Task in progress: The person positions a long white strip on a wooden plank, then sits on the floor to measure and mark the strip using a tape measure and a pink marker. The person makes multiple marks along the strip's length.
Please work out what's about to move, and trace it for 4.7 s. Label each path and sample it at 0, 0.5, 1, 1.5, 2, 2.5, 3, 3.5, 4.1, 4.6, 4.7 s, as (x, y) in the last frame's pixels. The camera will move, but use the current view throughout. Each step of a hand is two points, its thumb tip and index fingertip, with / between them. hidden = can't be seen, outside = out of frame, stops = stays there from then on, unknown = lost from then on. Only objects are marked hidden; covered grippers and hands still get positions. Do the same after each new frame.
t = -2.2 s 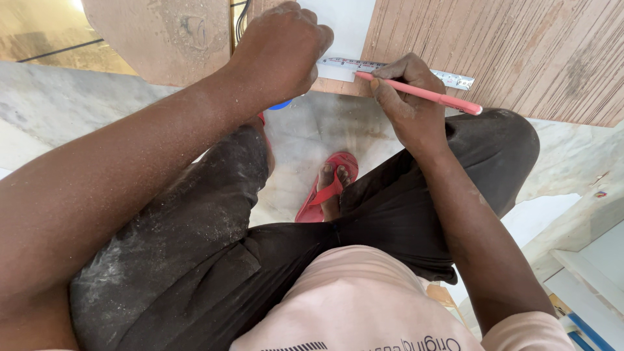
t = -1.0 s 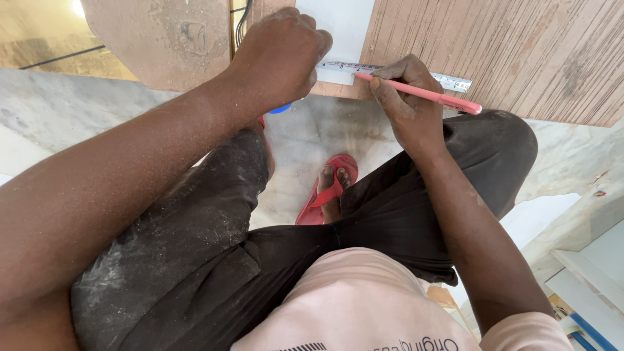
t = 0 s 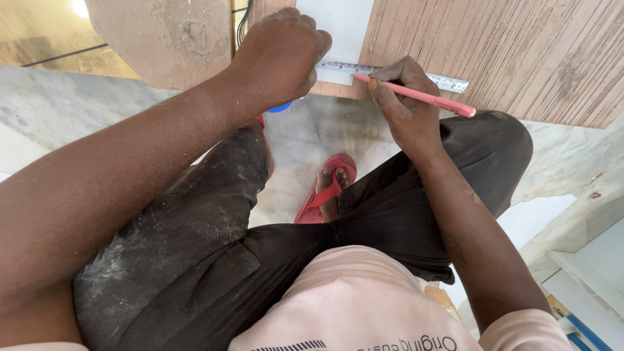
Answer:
pink marker pen: (415, 95) (488, 84) (434, 88) (460, 42) outside outside outside outside outside stops
blue and white tape measure: (327, 70) (321, 69) (369, 64) outside outside outside outside outside outside stops
long white strip: (343, 29) (343, 29) (343, 29) (343, 29) (343, 29) outside outside outside outside outside outside
left hand: (303, 64)/(310, 55) (303, 64)/(306, 58) (371, 24)/(360, 11) outside outside outside outside outside outside outside outside
right hand: (370, 82)/(378, 87) (451, 59)/(448, 62) (410, 65)/(405, 43) (435, 11)/(440, 0) outside outside outside outside outside outside outside

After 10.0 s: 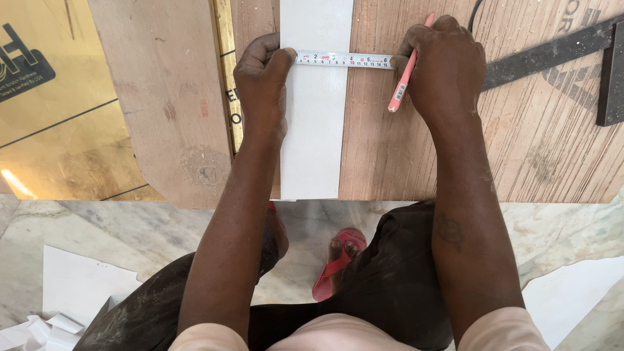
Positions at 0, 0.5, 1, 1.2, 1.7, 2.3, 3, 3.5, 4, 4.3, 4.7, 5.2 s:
pink marker pen: (409, 66) (409, 64) (437, 152) (407, 201) (398, 203) (395, 198) (397, 197) (433, 197) (439, 188) (407, 185) (348, 182) (364, 172)
blue and white tape measure: (384, 61) (384, 59) (390, 140) (373, 193) (366, 193) (367, 193) (370, 192) (393, 178) (400, 186) (363, 183) (303, 182) (315, 160)
long white strip: (315, 98) (315, 104) (313, 124) (308, 132) (310, 153) (308, 175) (307, 180) (309, 143) (317, 126) (241, 158) stops
left hand: (289, 53)/(289, 38) (290, 49)/(290, 39) (267, 103)/(280, 97) (282, 135)/(286, 128) (286, 143)/(291, 136) (286, 145)/(289, 145) (287, 144)/(291, 139) (287, 135)/(291, 135) (289, 140)/(284, 144) (358, 174)/(334, 135) (320, 194)/(308, 152) (335, 187)/(309, 138)
right hand: (391, 64)/(410, 59) (398, 62)/(411, 55) (402, 143)/(410, 139) (383, 192)/(394, 186) (374, 196)/(386, 190) (379, 193)/(387, 190) (381, 192)/(388, 191) (396, 180)/(407, 176) (401, 163)/(397, 157) (382, 159)/(374, 149) (321, 169)/(320, 155) (324, 162)/(320, 147)

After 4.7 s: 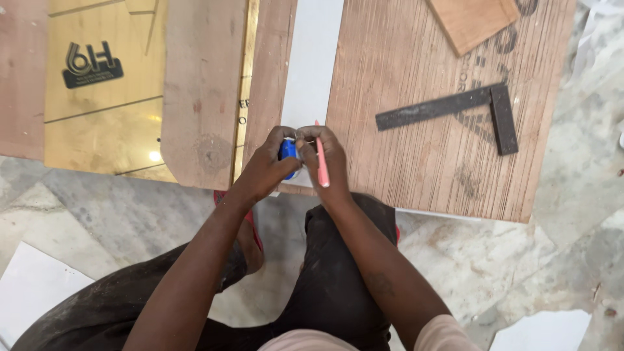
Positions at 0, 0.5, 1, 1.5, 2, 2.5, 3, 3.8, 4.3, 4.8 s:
pink marker pen: (321, 158) (333, 153) (412, 148) (391, 123) (364, 125) (369, 123) (368, 125) (367, 125) (368, 123) (364, 98)
blue and white tape measure: (289, 154) (299, 141) (275, 105) (298, 78) (304, 78) (301, 79) (303, 79) stops
left hand: (300, 161)/(295, 137) (311, 161)/(297, 129) (276, 106)/(274, 104) (285, 78)/(285, 76) (288, 76)/(292, 73) (287, 73)/(290, 74) stops
right hand: (303, 144)/(303, 135) (305, 140)/(304, 132) (401, 123)/(405, 123) (379, 106)/(402, 97) (355, 114)/(367, 102) (362, 105)/(372, 101) (361, 106)/(370, 103) (360, 108)/(367, 102) (362, 102)/(367, 96) (345, 87)/(345, 88)

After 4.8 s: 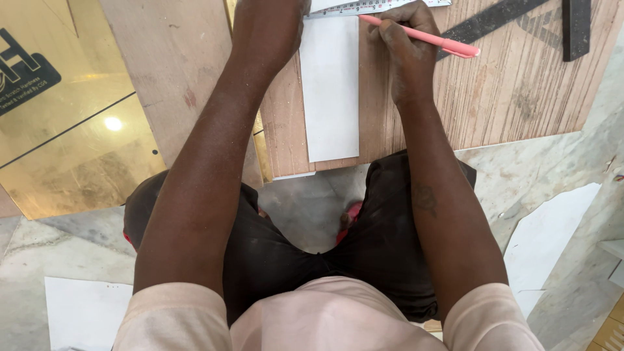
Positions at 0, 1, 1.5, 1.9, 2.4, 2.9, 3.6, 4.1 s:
pink marker pen: (420, 35) (425, 35) (422, 34) (422, 24) (402, 24) stops
right hand: (388, 22)/(389, 23) (390, 19)/(393, 19) (384, 22)/(390, 22) (382, 16)/(383, 15) (362, 18)/(366, 21) stops

